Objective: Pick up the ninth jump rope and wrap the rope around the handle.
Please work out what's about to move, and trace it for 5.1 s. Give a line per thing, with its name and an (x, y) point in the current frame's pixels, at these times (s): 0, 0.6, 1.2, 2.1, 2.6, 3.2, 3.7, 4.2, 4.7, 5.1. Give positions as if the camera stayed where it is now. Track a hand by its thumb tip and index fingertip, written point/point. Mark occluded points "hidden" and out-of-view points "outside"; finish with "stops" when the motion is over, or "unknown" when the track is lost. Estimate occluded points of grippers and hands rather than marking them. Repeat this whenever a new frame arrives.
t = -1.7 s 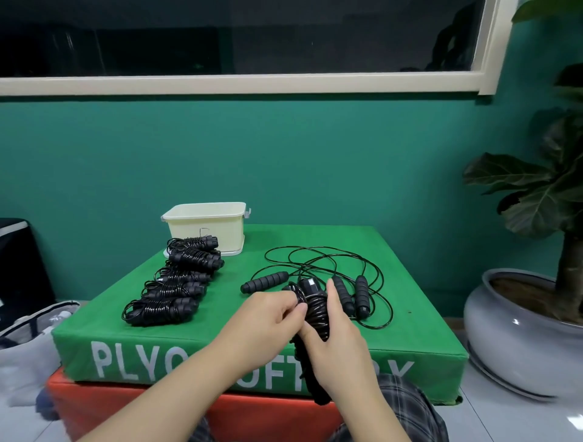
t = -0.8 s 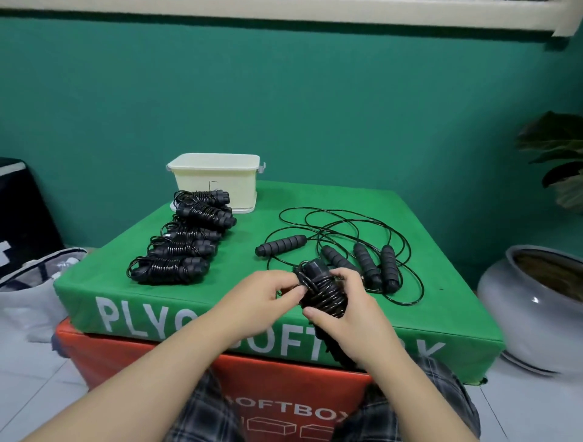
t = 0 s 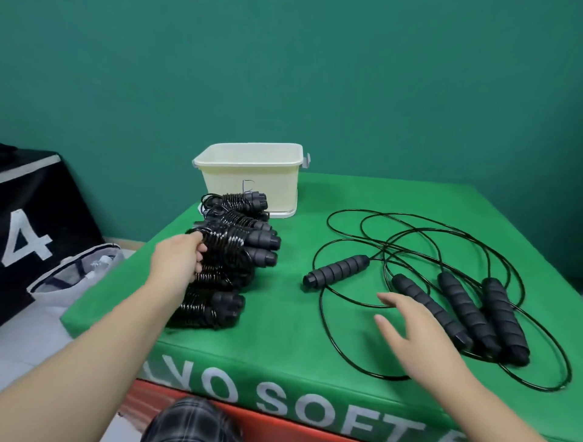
bundled black jump rope: (234, 244) (219, 246) (209, 246) stops
black foam-handled jump rope: (487, 315) (487, 315) (487, 315) (500, 309) (553, 252) outside outside (552, 304) (562, 307) (576, 306)
loose black jump rope: (383, 290) (383, 290) (383, 290) (391, 296) (407, 302) (395, 318) (376, 304) (425, 283) stops
left hand: (199, 236)/(205, 247) (215, 251)/(204, 242) (316, 292)/(312, 262) (345, 305)/(345, 293) (365, 316)/(388, 281) (378, 309)/(407, 315) (402, 254)/(383, 271) (415, 272)/(411, 247) (511, 302)/(488, 297) (538, 375)/(505, 349)
right hand: (375, 317)/(376, 292) (390, 337)/(384, 322) (437, 315)/(453, 307) (482, 331)/(532, 301) (524, 280)/(552, 262) (542, 294)/(573, 271) (542, 308)/(580, 280) (533, 336)/(557, 312) (533, 331)/(569, 304) (538, 329)/(580, 306)

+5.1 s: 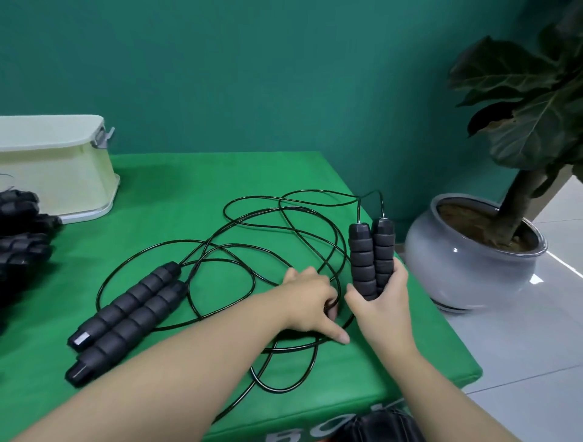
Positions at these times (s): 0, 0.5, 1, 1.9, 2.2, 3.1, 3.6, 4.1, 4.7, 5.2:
black foam-handled jump rope: (373, 260) (372, 262) (360, 200) (355, 209) (343, 218) (329, 242) (332, 243) (346, 243) (375, 235) (391, 327)
loose black jump rope: (128, 321) (128, 321) (128, 321) (128, 321) (128, 321) (91, 378) (127, 383) (112, 321) outside outside
left hand: (350, 334)/(328, 315) (261, 181)/(266, 190) outside outside (10, 206)/(14, 176) (166, 341)/(143, 364) (195, 374)/(166, 367) (113, 307)/(122, 295) outside (255, 225)/(263, 141)
right hand: (348, 289)/(373, 260) (345, 290)/(374, 254) (331, 251)/(353, 209) (322, 266)/(353, 204) (314, 274)/(345, 216) (305, 297)/(320, 248) (308, 301)/(331, 250) (324, 301)/(347, 244) (331, 284)/(375, 234) (345, 390)/(398, 330)

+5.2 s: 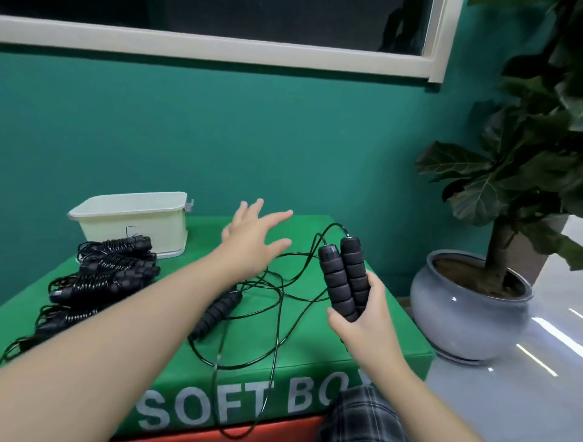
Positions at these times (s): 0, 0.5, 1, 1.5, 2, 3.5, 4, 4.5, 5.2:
black foam-handled jump rope: (346, 280) (321, 355) (297, 403) (290, 365) (282, 363) (298, 356) (324, 324) (357, 328) (359, 325)
left hand: (291, 237)/(294, 207) (314, 325)/(322, 296) (298, 386)/(288, 331) (282, 334)/(276, 305) (271, 326)/(267, 287) (256, 350)/(224, 370) (236, 295)/(258, 280) (300, 346)/(328, 296) (270, 361)/(280, 338)
right hand: (328, 311)/(345, 275) (308, 398)/(326, 328) outside/(296, 383) (294, 411)/(292, 345) (271, 424)/(291, 308) (336, 373)/(322, 328) (307, 367)/(319, 345) (332, 326)/(312, 332) (307, 346)/(313, 338)

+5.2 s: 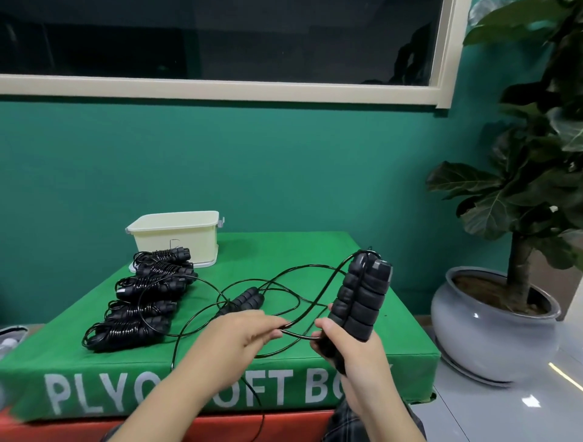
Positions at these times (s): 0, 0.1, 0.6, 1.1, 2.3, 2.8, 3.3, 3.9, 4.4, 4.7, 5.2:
black foam-handled jump rope: (357, 308) (360, 309) (366, 310) (365, 311) (329, 314) (263, 359) (315, 308) (334, 308) (321, 311) (314, 308) (296, 292)
left hand: (289, 330)/(296, 317) (288, 335)/(314, 318) (308, 345)/(325, 306) (313, 355)/(335, 333) (278, 308)/(237, 292) (291, 298)/(275, 292) (345, 338)/(329, 344) (316, 335)/(314, 352) (308, 322)/(299, 347) (306, 324)/(278, 353) (296, 316)/(286, 333)
right hand: (317, 325)/(322, 319) (324, 320)/(327, 318) (335, 315)/(330, 314) (325, 327)/(328, 321) (301, 353)/(300, 347) (283, 373)/(291, 347) (333, 340)/(341, 321) (317, 354)/(336, 331) (316, 338)/(297, 345) (327, 312)/(308, 323) (295, 321)/(309, 302)

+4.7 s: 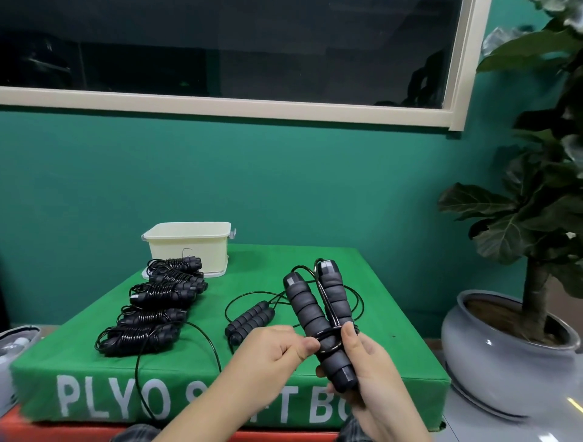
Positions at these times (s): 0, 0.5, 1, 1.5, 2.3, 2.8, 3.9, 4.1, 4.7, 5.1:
black foam-handled jump rope: (324, 324) (307, 307) (318, 313) (311, 314) (341, 310) (325, 310) (302, 321) (306, 320) (319, 320) (303, 328)
left hand: (317, 340)/(287, 367) (307, 331)/(295, 347) (303, 329)/(323, 330) (297, 325)/(291, 353) (314, 344)/(331, 317) (304, 329)/(310, 353) (290, 321)/(278, 357) (298, 330)/(302, 345) (300, 331)/(308, 334) (292, 329)/(306, 351)
right hand: (337, 329)/(318, 338) (305, 336)/(319, 318) (326, 325)/(324, 316) (340, 317)/(306, 334) (306, 348)/(321, 319) (321, 343)/(332, 302) (312, 336)/(308, 303) (294, 356)/(320, 304) (318, 335)/(326, 307) (316, 335)/(308, 320)

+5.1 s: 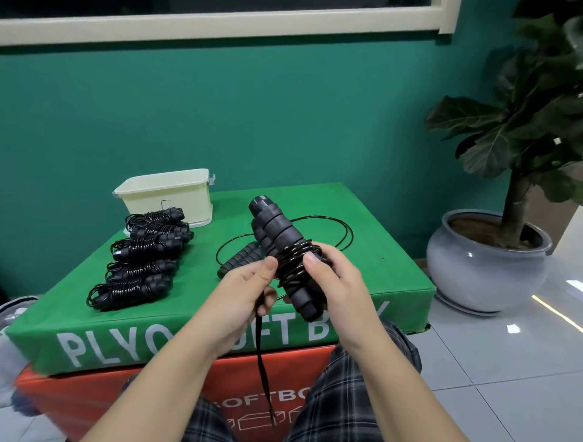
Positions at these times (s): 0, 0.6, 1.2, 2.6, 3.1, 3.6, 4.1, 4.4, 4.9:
black foam-handled jump rope: (289, 255) (291, 245) (297, 249) (306, 236) (288, 252) (300, 239) (306, 249) (295, 256) (288, 251)
left hand: (277, 257)/(294, 277) (278, 256)/(290, 269) (273, 254)/(279, 251) (284, 264)/(297, 243) (277, 249)/(282, 282) (286, 259)/(295, 258) (276, 255)/(279, 244) (280, 243)/(286, 251) (270, 247)/(260, 286)
right hand: (302, 259)/(293, 247) (278, 282)/(300, 227) (295, 262)/(304, 237) (306, 255)/(326, 219) (305, 255)/(296, 237) (293, 265)/(307, 220) (296, 260)/(319, 224) (295, 268)/(300, 236) (307, 254)/(301, 222)

